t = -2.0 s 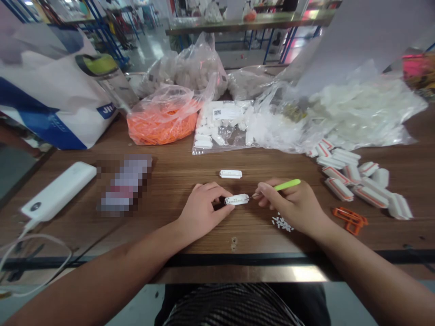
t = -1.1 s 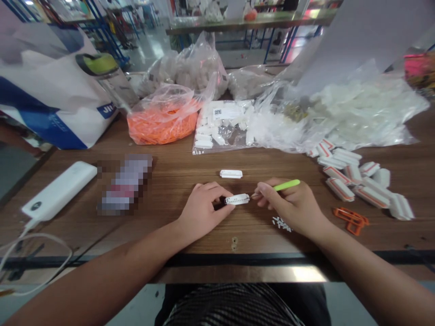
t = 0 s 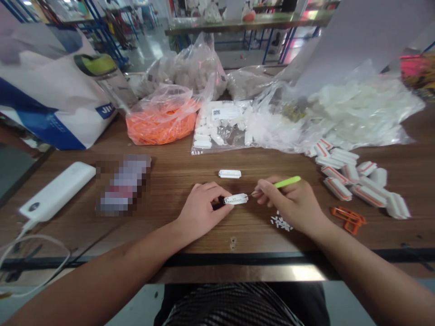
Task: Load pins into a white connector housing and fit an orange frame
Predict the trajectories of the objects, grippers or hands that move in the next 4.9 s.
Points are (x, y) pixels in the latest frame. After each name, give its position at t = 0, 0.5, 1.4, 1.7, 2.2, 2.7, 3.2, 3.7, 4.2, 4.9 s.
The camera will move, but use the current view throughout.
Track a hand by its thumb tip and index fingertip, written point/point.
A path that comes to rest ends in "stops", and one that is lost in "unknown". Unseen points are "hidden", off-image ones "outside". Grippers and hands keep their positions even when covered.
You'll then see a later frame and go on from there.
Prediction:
right hand: (260, 182)/(257, 196) (259, 177)/(257, 191) (259, 183)/(255, 196) (259, 181)/(257, 195) (256, 188)/(254, 199) (260, 184)/(257, 196) (255, 192)/(253, 204) (261, 181)/(259, 194) (257, 180)/(255, 194) (258, 181)/(255, 193)

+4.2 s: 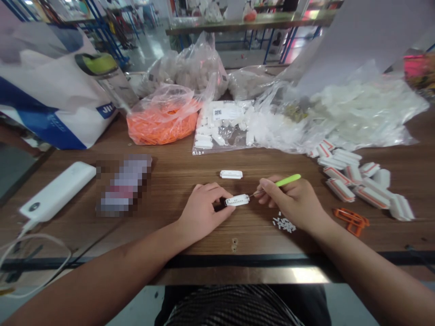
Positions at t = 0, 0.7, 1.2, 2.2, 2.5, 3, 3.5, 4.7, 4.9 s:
white connector housing: (237, 200) (237, 201) (237, 201) (237, 200) (236, 198) (235, 198) (234, 197) (235, 189) (233, 190)
green-handled tweezers: (277, 185) (276, 187) (276, 187) (299, 185) (302, 175) stops
orange plastic frame: (345, 214) (345, 214) (345, 214) (345, 214) (345, 214) (349, 215) (317, 190) (296, 190) (290, 186)
left hand: (233, 207)/(233, 204) (233, 206)/(233, 204) (233, 206)/(233, 204) (238, 209)/(237, 189) (235, 202)/(239, 195) (235, 202)/(237, 194) (234, 201)/(238, 193) (237, 192)/(242, 189) (237, 196)/(240, 188)
right hand: (259, 181)/(257, 195) (259, 182)/(257, 194) (258, 183)/(255, 197) (280, 186)/(276, 181) (316, 194)/(309, 185) (338, 211)/(335, 210) (317, 186)/(313, 188) (298, 184)/(295, 188) (295, 186)/(295, 193)

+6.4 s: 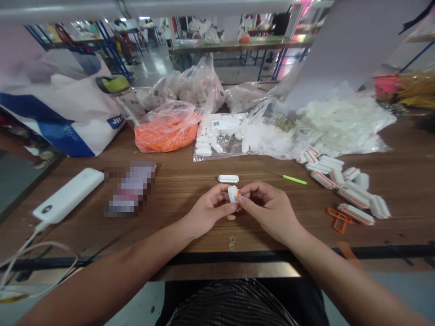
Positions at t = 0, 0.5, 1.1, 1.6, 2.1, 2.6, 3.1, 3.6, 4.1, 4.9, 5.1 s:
white connector housing: (233, 196) (236, 198) (236, 197) (235, 200) (230, 193) (229, 192) (230, 197) (233, 203) (236, 210) (239, 213) (240, 213)
orange plastic frame: (239, 197) (240, 197) (238, 195) (234, 193) (231, 191) (229, 192) (231, 196) (233, 201) (235, 207) (238, 211) (239, 212)
left hand: (241, 206)/(238, 194) (243, 210)/(241, 197) (242, 207)/(240, 195) (243, 212)/(241, 198) (237, 203)/(234, 184) (235, 201)/(231, 184) (236, 203)/(237, 186) (236, 208)/(243, 190) (236, 212)/(247, 193) (234, 203)/(246, 195) (234, 203)/(246, 196)
right hand: (238, 198)/(240, 197) (236, 199)/(243, 199) (237, 201)/(242, 191) (239, 200)/(239, 201) (239, 200)/(239, 202) (237, 204)/(236, 198) (238, 204)/(240, 208) (239, 206)/(235, 209) (239, 204)/(238, 209) stops

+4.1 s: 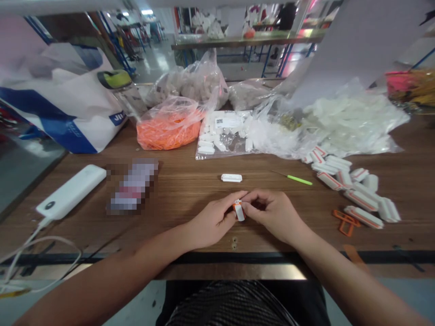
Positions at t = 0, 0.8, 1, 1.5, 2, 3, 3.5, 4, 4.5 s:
white connector housing: (239, 210) (242, 213) (243, 213) (238, 206) (248, 193) hidden hidden hidden hidden
orange plastic frame: (239, 207) (242, 212) (242, 213) (239, 206) (245, 194) hidden hidden hidden hidden
clear bag of white housings: (225, 134) (225, 134) (225, 134) (225, 134) (225, 134) (230, 133) (242, 140) (244, 139) (239, 141)
left hand: (239, 212)/(251, 193) (237, 203)/(250, 195) (237, 203)/(249, 196) (237, 197)/(243, 192) (240, 203)/(239, 187) (239, 204)/(241, 198) (237, 200)/(239, 195) (236, 201)/(239, 196) (217, 176)/(219, 176)
right hand: (242, 204)/(241, 210) (243, 204)/(243, 210) (243, 203)/(243, 209) (242, 210)/(236, 201) (250, 200)/(242, 193) (262, 139)/(263, 136) (274, 147)/(276, 146) (258, 119)/(262, 114) (250, 118)/(253, 115)

